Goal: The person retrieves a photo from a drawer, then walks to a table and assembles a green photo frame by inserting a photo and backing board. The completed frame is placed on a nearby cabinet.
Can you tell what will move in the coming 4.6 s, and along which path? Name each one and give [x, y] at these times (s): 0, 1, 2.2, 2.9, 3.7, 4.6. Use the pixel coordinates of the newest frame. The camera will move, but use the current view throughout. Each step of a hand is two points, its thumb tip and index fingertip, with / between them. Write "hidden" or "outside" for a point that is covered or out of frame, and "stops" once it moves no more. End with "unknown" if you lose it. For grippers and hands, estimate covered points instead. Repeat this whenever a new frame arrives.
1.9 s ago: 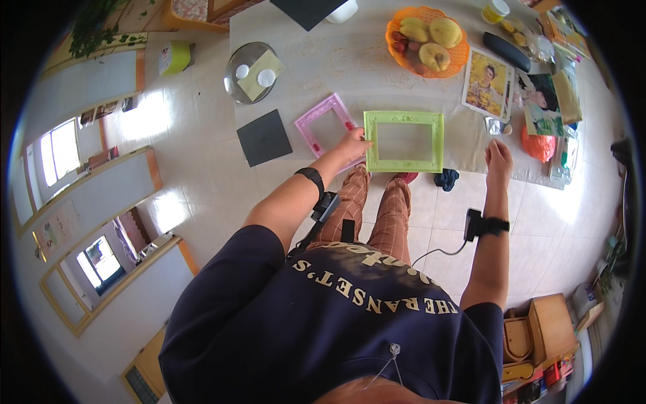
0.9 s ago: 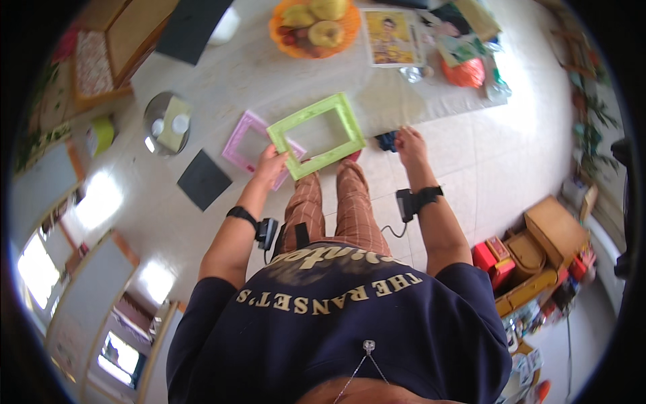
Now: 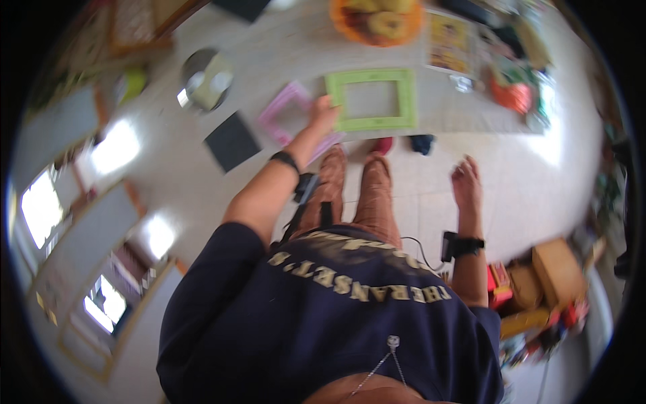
clear plastic sheet: [439, 131] [367, 134] [374, 102] [373, 103] [380, 133] [366, 117]
left hand: [341, 107]/[341, 106] [337, 147]/[339, 147] [343, 110]/[340, 111] [337, 108]/[335, 108] [357, 145]/[357, 144] [337, 132]/[336, 130]
right hand: [466, 163]/[466, 155] [401, 156]/[398, 152] [410, 116]/[411, 114] [404, 116]/[407, 116] [361, 132]/[378, 105] [401, 122]/[400, 117]

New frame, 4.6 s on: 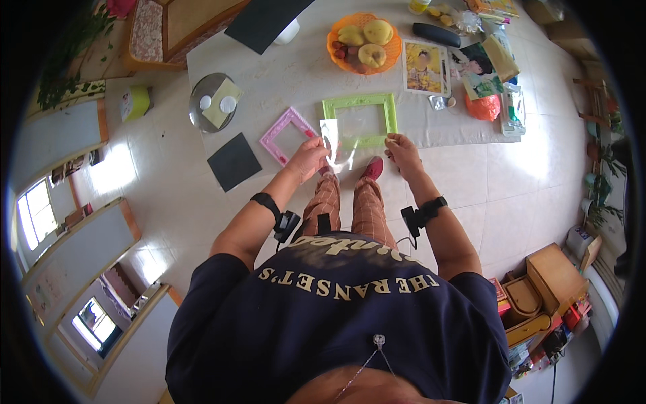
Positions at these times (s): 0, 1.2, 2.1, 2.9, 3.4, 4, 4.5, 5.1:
clear plastic sheet: [355, 136] [358, 128] [361, 121] [361, 121] [361, 121] [361, 122] [325, 95] [295, 88]
round white cotton pad: [228, 104] [228, 104] [228, 104] [258, 104] [348, 157] [378, 163] [376, 155] [305, 95]
left hand: [330, 150]/[330, 149] [327, 143]/[324, 144] [238, 118]/[233, 113] [261, 117]/[258, 118] [341, 158]/[335, 154] [343, 128]/[327, 116] [298, 105]/[297, 104] [273, 98]/[274, 99]
right hand: [386, 141]/[386, 138] [385, 135]/[385, 134] [400, 163]/[402, 157] [347, 153]/[348, 149] [354, 160]/[351, 159] [382, 164]/[379, 161] [382, 157]/[379, 154] [315, 99]/[318, 94]

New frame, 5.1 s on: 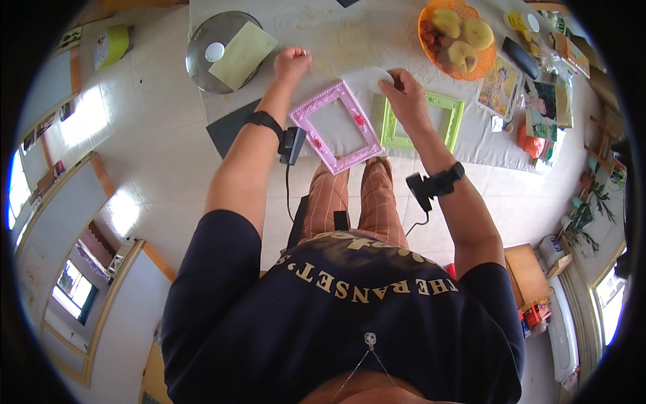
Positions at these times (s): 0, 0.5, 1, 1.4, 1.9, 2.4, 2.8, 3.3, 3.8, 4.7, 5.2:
clear plastic sheet: [343, 53] [345, 46] [345, 50] [344, 51] [349, 49] [347, 52] [342, 49] [345, 52] [345, 54] [360, 94] [362, 93]
round white cotton pad: [380, 80] [311, 46] [307, 34] [350, 36] [379, 56] [321, 71] [365, 31] [315, 58] [348, 67] [420, 105] [431, 117]
left hand: [308, 57]/[308, 57] [313, 60]/[311, 58] [311, 61]/[311, 59] [312, 60]/[311, 60] [313, 58]/[311, 58] [313, 58]/[312, 57] [313, 59]/[312, 58] [314, 58]/[312, 57] [314, 57]/[311, 56] [314, 86]/[314, 82] [325, 81]/[325, 75]
right hand: [383, 82]/[385, 76] [322, 57]/[321, 55] [320, 36]/[323, 35] [358, 43]/[357, 42] [388, 58]/[385, 58] [335, 73]/[332, 72] [374, 33]/[374, 34] [325, 61]/[323, 60] [360, 70]/[357, 70] [423, 103]/[409, 93] [431, 115]/[425, 104]

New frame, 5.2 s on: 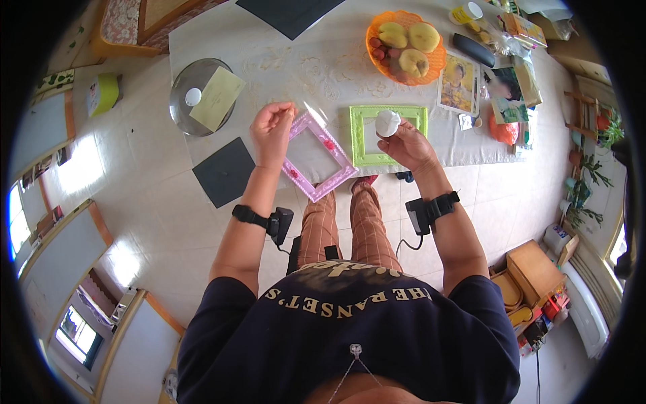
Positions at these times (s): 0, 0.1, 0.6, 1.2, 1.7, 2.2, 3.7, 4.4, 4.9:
clear plastic sheet: [323, 116] [323, 113] [329, 87] [317, 91] [319, 88] [322, 85] [318, 87] stops
round white cotton pad: [388, 123] [384, 122] [370, 91] [331, 76] [320, 66] [343, 62] [296, 112] [305, 71] [346, 76]
left hand: [290, 112]/[289, 106] [289, 108]/[285, 102] [302, 97]/[301, 87] [291, 102]/[289, 100] stops
right hand: [392, 125]/[385, 116] [388, 124]/[381, 116] [375, 96]/[370, 88] [332, 75]/[334, 75] [321, 69]/[319, 69] [345, 62]/[346, 62] [303, 114]/[303, 114] [310, 75]/[311, 74] [350, 77]/[353, 77]

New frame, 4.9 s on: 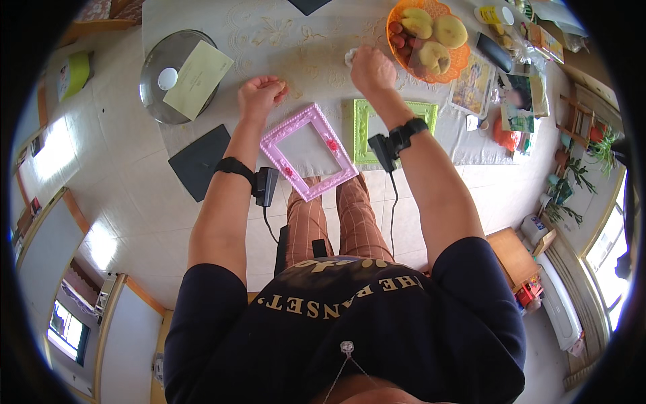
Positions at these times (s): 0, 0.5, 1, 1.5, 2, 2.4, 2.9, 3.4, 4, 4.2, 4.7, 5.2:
clear plastic sheet: [319, 71] [318, 76] [325, 96] [378, 175] [403, 176] [403, 162] [405, 145] [396, 134] [398, 133] [404, 135] [409, 139] [409, 139]
round white cotton pad: [351, 58] [345, 83] [364, 125] [399, 168] [421, 181] [423, 178] hidden hidden hidden hidden hidden [324, 164]
left hand: [282, 82]/[278, 80] [281, 81]/[277, 79] [283, 82]/[280, 77] [325, 165]/[328, 152] [349, 167]/[351, 159] [353, 158]/[355, 156] [353, 145]/[358, 140] [350, 136]/[351, 126] [344, 137]/[348, 125] [354, 151]/[357, 139] [382, 194]/[389, 183] [327, 168]/[327, 158]
right hand: [357, 60]/[359, 60] [353, 87]/[354, 83] [369, 123]/[358, 116] [396, 159]/[394, 167] [424, 160]/[410, 163] [419, 163]/[414, 160] [427, 150]/[421, 144] [422, 132]/[417, 125] [421, 136]/[418, 127] [419, 142]/[415, 135] [380, 185]/[367, 180] [498, 119]/[505, 116]

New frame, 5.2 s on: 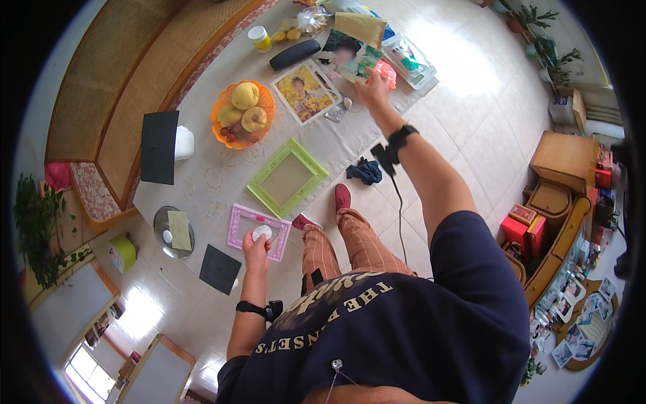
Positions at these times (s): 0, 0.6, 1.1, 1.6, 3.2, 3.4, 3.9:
round white cotton pad: [261, 233] [278, 231] hidden hidden hidden hidden [256, 213]
green-toned portrait photo: [350, 57] [349, 79] [299, 173] [280, 193] [270, 201] [276, 204] [296, 242]
left hand: [264, 234]/[261, 228] [289, 230]/[282, 219] [307, 200]/[301, 177] [260, 208]/[267, 209] [259, 216]/[285, 209] [255, 219]/[263, 216] [260, 221]/[268, 212]
right hand: [356, 84]/[363, 72] [375, 104]/[372, 96] [325, 185]/[322, 173] [329, 181]/[324, 177] [298, 222]/[289, 214] [327, 196]/[326, 192] [270, 217]/[264, 215]

